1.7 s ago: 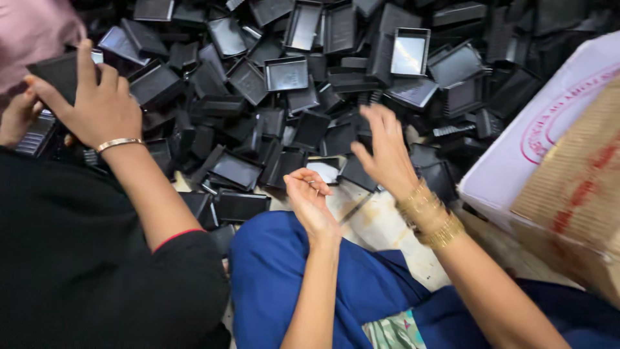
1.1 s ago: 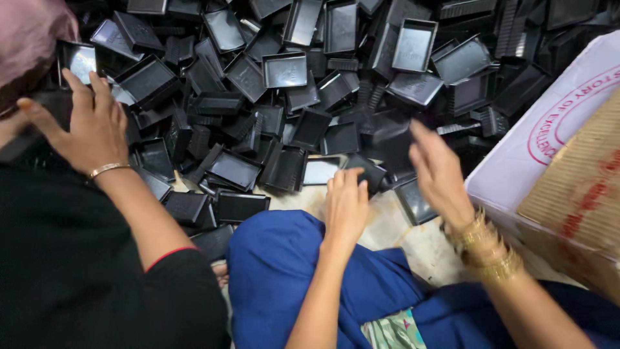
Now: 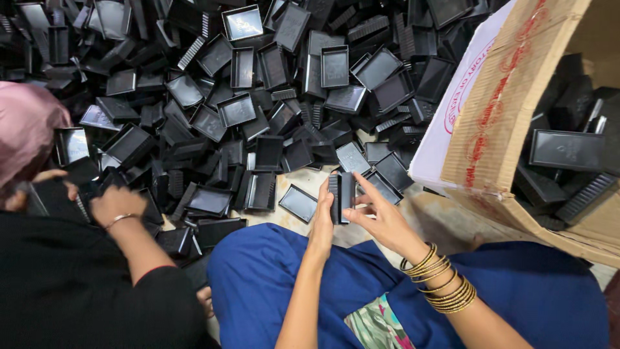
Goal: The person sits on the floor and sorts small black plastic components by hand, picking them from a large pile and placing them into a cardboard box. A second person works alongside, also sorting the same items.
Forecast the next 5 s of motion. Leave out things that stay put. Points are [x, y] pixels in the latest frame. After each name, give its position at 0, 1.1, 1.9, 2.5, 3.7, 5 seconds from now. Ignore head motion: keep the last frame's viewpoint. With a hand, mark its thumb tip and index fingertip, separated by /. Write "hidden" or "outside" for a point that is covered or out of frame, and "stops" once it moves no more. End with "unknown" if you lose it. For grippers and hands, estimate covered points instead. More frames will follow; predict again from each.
black ribbed plastic tray: [334, 198] [332, 212] [333, 185] [365, 188] [343, 197] [342, 209]
black plastic case lid: [347, 195] [333, 216] [337, 184] [369, 188] [352, 194] [347, 209]
left hand: [328, 195]/[333, 176] [271, 199]/[306, 203] [332, 188]/[322, 173] [357, 190]/[362, 202] [330, 185]/[338, 170] [329, 180]/[320, 201]
right hand: [346, 216]/[356, 174] [348, 231]/[350, 212] [355, 186]/[353, 184] [361, 207]/[376, 171] [351, 206]/[361, 190] [355, 221]/[355, 210]

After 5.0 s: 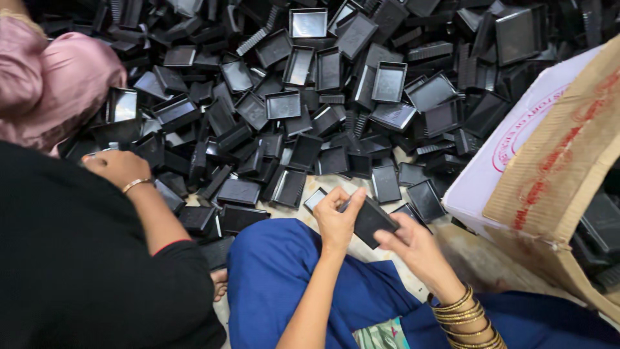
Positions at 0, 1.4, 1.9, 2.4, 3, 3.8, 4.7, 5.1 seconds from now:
black ribbed plastic tray: hidden [327, 189] [321, 194] [324, 193] [320, 179] [341, 202] [368, 208] [372, 207]
black plastic case lid: hidden hidden hidden hidden hidden [409, 220] [386, 205] [386, 206]
left hand: [362, 190]/[348, 208] [303, 196]/[309, 202] [301, 194]/[309, 195] [306, 194]/[307, 193] [339, 188]/[315, 184] [358, 220]/[350, 223] [365, 195]/[371, 180] [366, 194]/[375, 181]
right hand: [378, 235]/[379, 224] [342, 182]/[359, 155] [374, 167]/[378, 144] [371, 151]/[376, 132] [356, 186]/[372, 168] [427, 222]/[428, 212] [387, 217]/[401, 195] [386, 219]/[399, 188]

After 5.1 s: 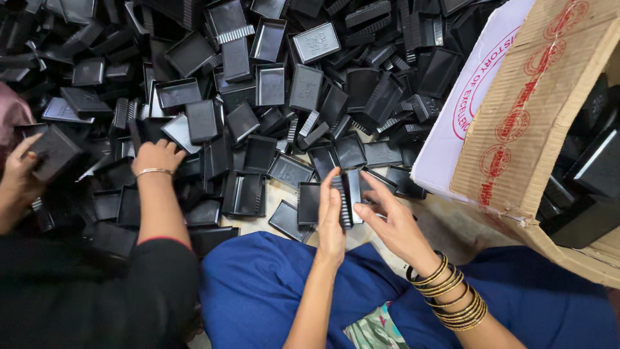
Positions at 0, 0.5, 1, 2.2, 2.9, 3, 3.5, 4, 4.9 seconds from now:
black ribbed plastic tray: [341, 200] [338, 198] [337, 198] [383, 200] hidden hidden hidden hidden hidden
black plastic case lid: [355, 196] [350, 195] [352, 197] [385, 198] hidden hidden hidden hidden hidden
black ribbed plastic tray: hidden hidden hidden hidden hidden hidden [305, 181] [297, 186] [288, 184]
left hand: [331, 188]/[338, 170] [326, 190]/[333, 168] [326, 189]/[330, 167] [266, 204]/[309, 182] [275, 187]/[292, 181] [278, 186]/[292, 180] [276, 189]/[281, 181] [279, 189]/[278, 182] [283, 187]/[279, 183]
right hand: [356, 211]/[364, 173] [354, 213]/[361, 177] [351, 215]/[361, 175] [388, 228]/[400, 204] [307, 158]/[312, 133] [301, 111]/[315, 76] [323, 194]/[333, 174] [297, 114]/[297, 87] [310, 127]/[321, 123]

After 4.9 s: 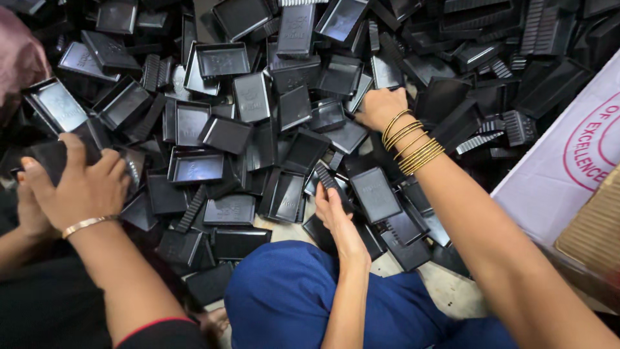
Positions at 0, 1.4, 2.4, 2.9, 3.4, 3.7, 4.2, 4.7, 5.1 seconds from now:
black ribbed plastic tray: [332, 187] [315, 211] [399, 242] [382, 261] outside hidden hidden hidden hidden
black plastic case lid: hidden [302, 101] [408, 241] [383, 266] outside hidden hidden hidden hidden
black plastic case lid: hidden hidden hidden hidden hidden hidden [407, 204] [369, 299] [401, 220]
black ribbed plastic tray: hidden hidden hidden hidden hidden hidden hidden [344, 182] [358, 217]
left hand: [329, 192]/[320, 182] [286, 203]/[288, 186] [387, 226]/[404, 199] [340, 215]/[361, 234] [267, 214]/[302, 207] [252, 209]/[274, 210] [325, 198]/[317, 184] [359, 188]/[332, 162] [345, 200]/[351, 177]
right hand: [357, 117]/[370, 115] [288, 124]/[296, 98] [398, 270]/[418, 218] [392, 286]/[397, 254] outside/[615, 288] [362, 262]/[336, 244] [420, 228]/[421, 212] [371, 321]/[373, 287] [408, 265]/[420, 221]

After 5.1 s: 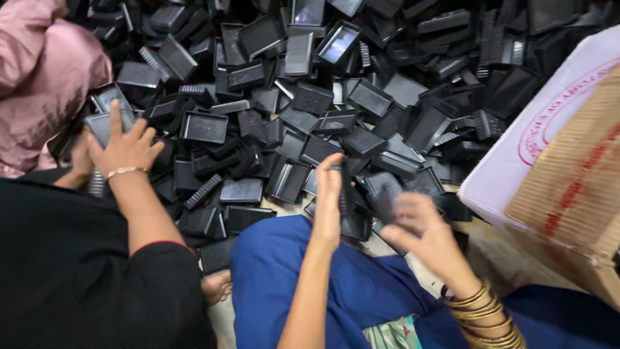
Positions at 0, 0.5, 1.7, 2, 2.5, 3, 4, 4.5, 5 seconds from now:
black plastic case lid: [384, 197] [388, 194] [376, 215] outside hidden hidden hidden hidden hidden
black ribbed plastic tray: [345, 189] [377, 193] [374, 216] outside hidden hidden hidden hidden hidden
black plastic case lid: hidden hidden hidden hidden hidden outside [433, 203] [415, 204] [409, 202]
black ribbed plastic tray: hidden hidden hidden hidden hidden hidden [367, 189] [399, 205] [402, 203]
left hand: [333, 172]/[341, 157] [370, 190]/[377, 177] [352, 183]/[363, 188] [296, 174]/[331, 169] [331, 171]/[341, 172] [342, 169]/[345, 171] [378, 202]/[361, 168] [399, 217]/[396, 173] [398, 211]/[393, 177]
right hand: [388, 234]/[402, 199] [379, 221]/[398, 180] [388, 227]/[394, 216] outside/[575, 170] [470, 26]/outside [486, 41]/[491, 28] [419, 219]/[443, 201] [409, 220]/[421, 182] [398, 231]/[417, 181]

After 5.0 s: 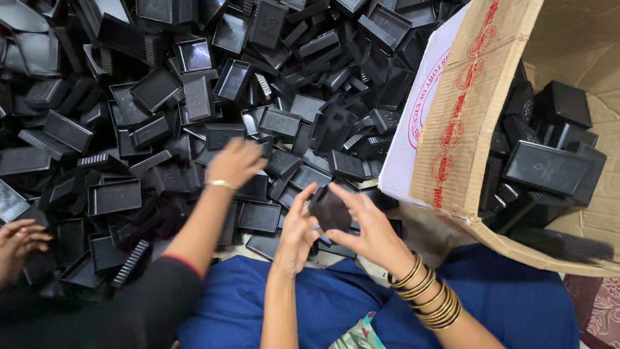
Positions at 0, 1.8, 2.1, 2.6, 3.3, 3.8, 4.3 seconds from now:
open cardboard box: [509, 131] [509, 131] [509, 131] [526, 115] [448, 20] [469, 38] [479, 64]
black plastic case lid: [333, 207] [345, 256] [566, 178] hidden hidden hidden hidden
black ribbed plastic tray: [327, 209] [343, 257] [560, 182] hidden hidden hidden hidden
left hand: [326, 218]/[316, 187] [407, 91]/[412, 80] [311, 206]/[324, 211] [335, 207]/[339, 210] [330, 208]/[334, 211] [324, 204]/[328, 207] [310, 204]/[313, 206]
right hand: [329, 237]/[333, 186] [361, 283]/[373, 265] [567, 237]/outside [593, 240]/[567, 233] [504, 30]/[461, 47] [505, 80]/[498, 77] [505, 112]/[481, 113]

